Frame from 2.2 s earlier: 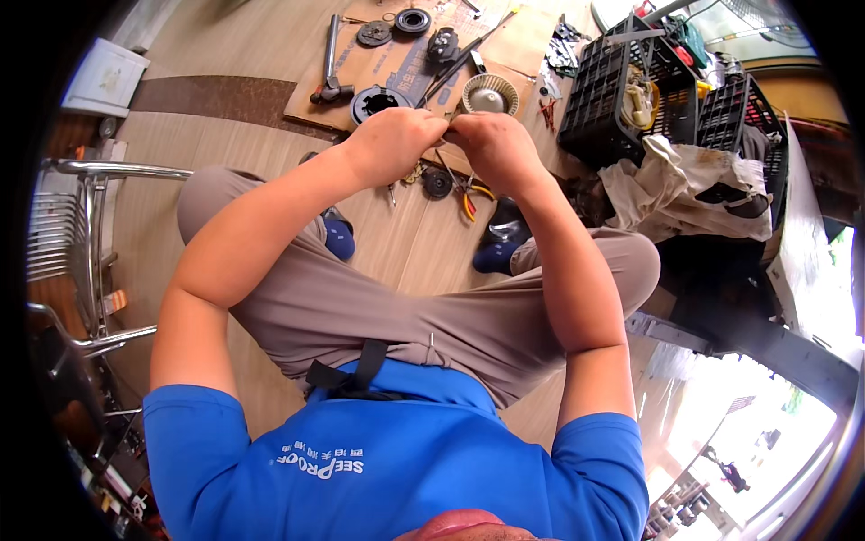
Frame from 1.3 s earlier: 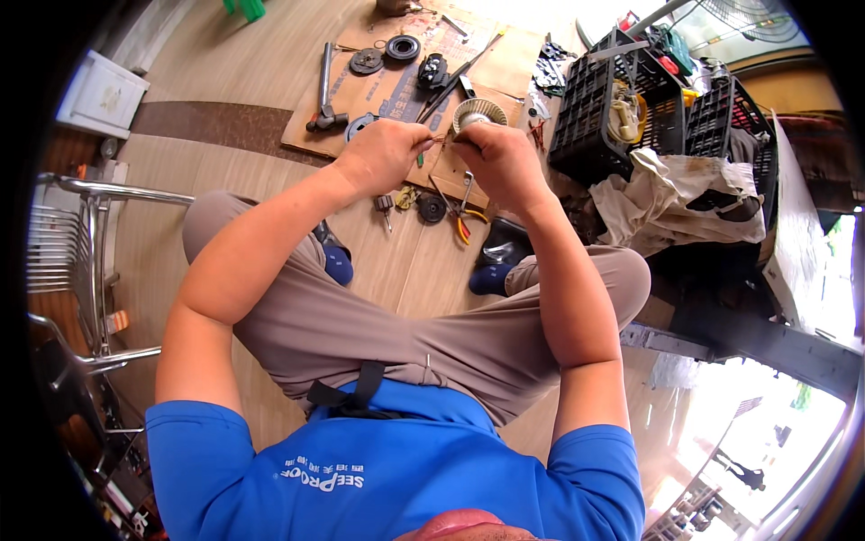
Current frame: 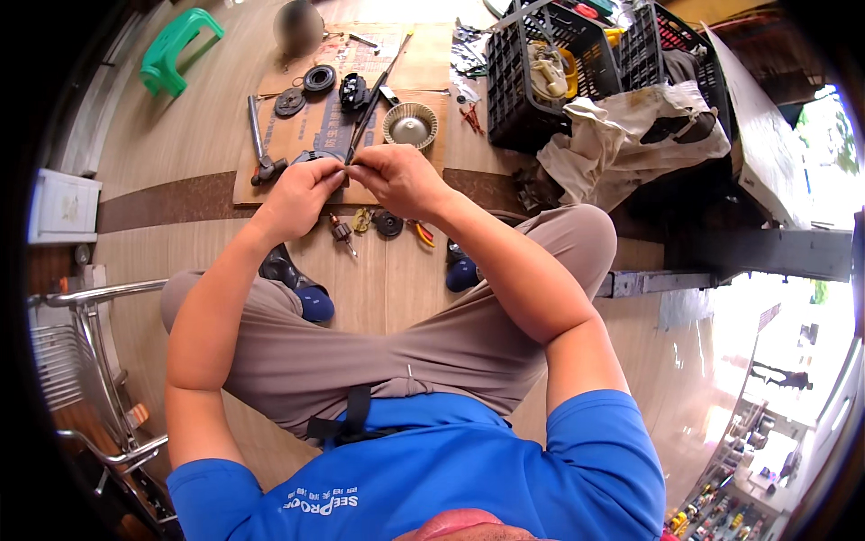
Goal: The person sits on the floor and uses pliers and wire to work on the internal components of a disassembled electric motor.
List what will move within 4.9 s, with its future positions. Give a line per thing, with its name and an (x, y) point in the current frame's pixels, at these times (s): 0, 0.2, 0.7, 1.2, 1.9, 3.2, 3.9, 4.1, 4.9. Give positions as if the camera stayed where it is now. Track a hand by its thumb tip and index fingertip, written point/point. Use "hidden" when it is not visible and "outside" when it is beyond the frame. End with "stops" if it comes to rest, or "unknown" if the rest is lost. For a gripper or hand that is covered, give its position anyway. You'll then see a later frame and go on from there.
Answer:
twisted copper wire bundle: (347, 166) (345, 168) (329, 160) (320, 158) (323, 172) (384, 125) (364, 131) (369, 133) (359, 134)
left hand: (342, 174)/(346, 181) (335, 180)/(340, 191) (328, 176)/(332, 183) (308, 161)/(313, 157) (323, 190)/(326, 190) (381, 125)/(390, 144) (360, 150)/(364, 164) (366, 150)/(369, 159) (356, 149)/(362, 160)
right hand: (352, 173)/(359, 172) (346, 177)/(349, 163) (357, 195)/(350, 184) (325, 164)/(333, 167) (340, 194)/(342, 189) (390, 113)/(389, 127) (376, 125)/(371, 131) (375, 121)/(372, 130) (364, 119)/(360, 127)

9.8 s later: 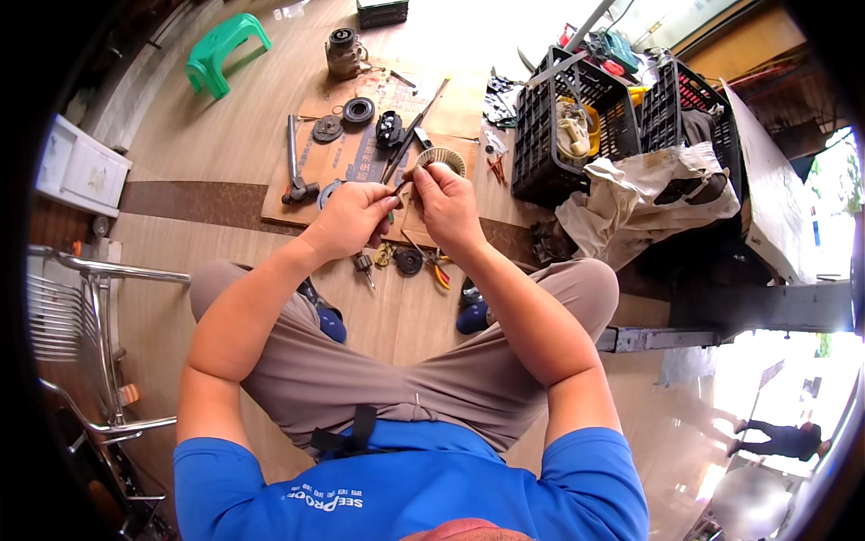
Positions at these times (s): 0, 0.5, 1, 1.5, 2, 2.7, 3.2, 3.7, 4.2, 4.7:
twisted copper wire bundle: (403, 185) (407, 185) (403, 185) (418, 170) (405, 188) (406, 184) (414, 172) (395, 180) stops
left hand: (393, 201)/(397, 215) (399, 199)/(399, 207) (392, 199)/(396, 203) (395, 192)/(409, 201) (396, 199)/(399, 210) (398, 201)/(402, 210) (394, 191)/(403, 206) (388, 192)/(390, 204) (377, 183)/(384, 199) (382, 185)/(382, 195)
right hand: (416, 171)/(405, 184) (419, 168)/(409, 182) (415, 173)/(404, 187) (420, 166)/(407, 180) (413, 175)/(407, 187) (414, 173)/(407, 187) (415, 172)/(407, 182) (401, 174)/(402, 185) (398, 169)/(400, 182) (404, 166)/(403, 180)

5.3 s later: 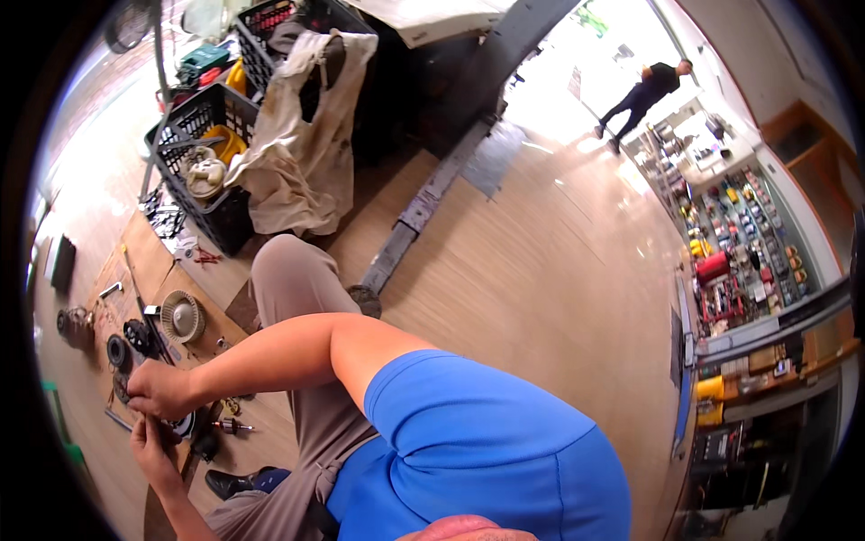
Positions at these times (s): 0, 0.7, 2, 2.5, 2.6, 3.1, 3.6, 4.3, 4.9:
twisted copper wire bundle: (141, 410) (136, 235) (108, 292) (121, 323) (124, 328) (139, 357) (149, 354) (148, 366) (141, 368)
left hand: (144, 416)/(155, 424) outside unknown
right hand: (135, 409)/(142, 404) (140, 249)/(140, 252) (119, 318)/(125, 321) (134, 365)/(136, 365) (141, 355)/(146, 359) (141, 348)/(151, 366) (148, 360)/(160, 368) (146, 370)/(153, 370) (138, 370)/(142, 376)

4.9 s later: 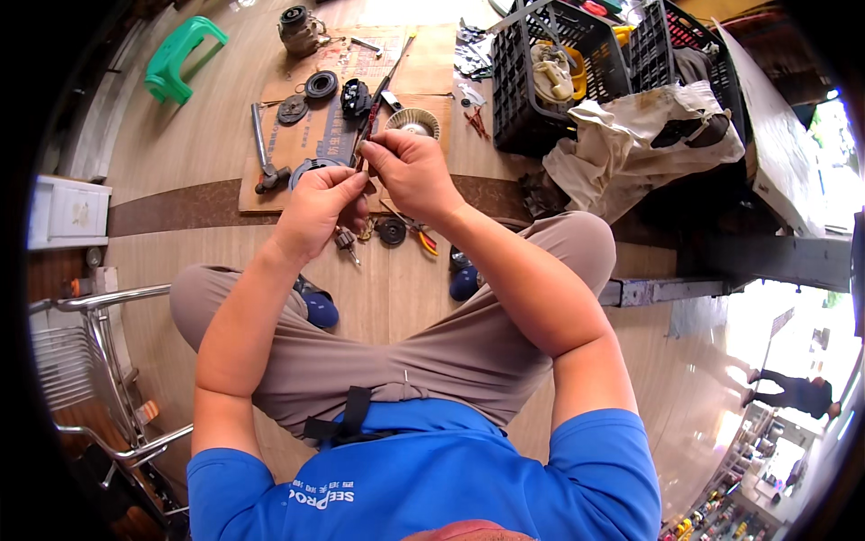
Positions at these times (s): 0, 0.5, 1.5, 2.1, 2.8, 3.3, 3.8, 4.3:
twisted copper wire bundle: (366, 149) (368, 140) (370, 142) (370, 140) (378, 132) (370, 133) (379, 131) (376, 128)
left hand: (360, 173)/(370, 189) (363, 175)/(371, 188) (358, 173)/(369, 189) (364, 171)/(352, 184) (360, 172)/(366, 185) (349, 161)/(370, 181) (364, 165)/(362, 179) (351, 159)/(363, 176)

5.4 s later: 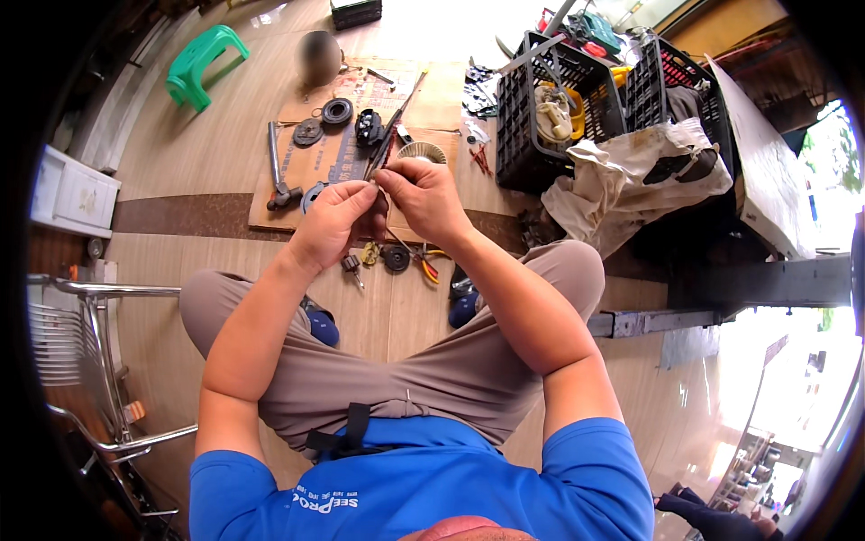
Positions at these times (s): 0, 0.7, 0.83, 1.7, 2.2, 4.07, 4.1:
twisted copper wire bundle: (383, 158) (392, 152) (387, 153) (384, 157) (393, 162) (392, 180) (391, 181)
left hand: (370, 184)/(381, 202) (375, 181)/(386, 196) (371, 178)/(383, 193) (363, 179)/(373, 193) (369, 179)/(365, 190) (384, 197)/(377, 205) (384, 197)/(378, 204)
right hand: (379, 171)/(376, 182) (385, 165)/(379, 177) (383, 169)/(377, 179) (371, 176)/(370, 181) (376, 170)/(372, 181) (405, 165)/(396, 176) (402, 165)/(394, 176)

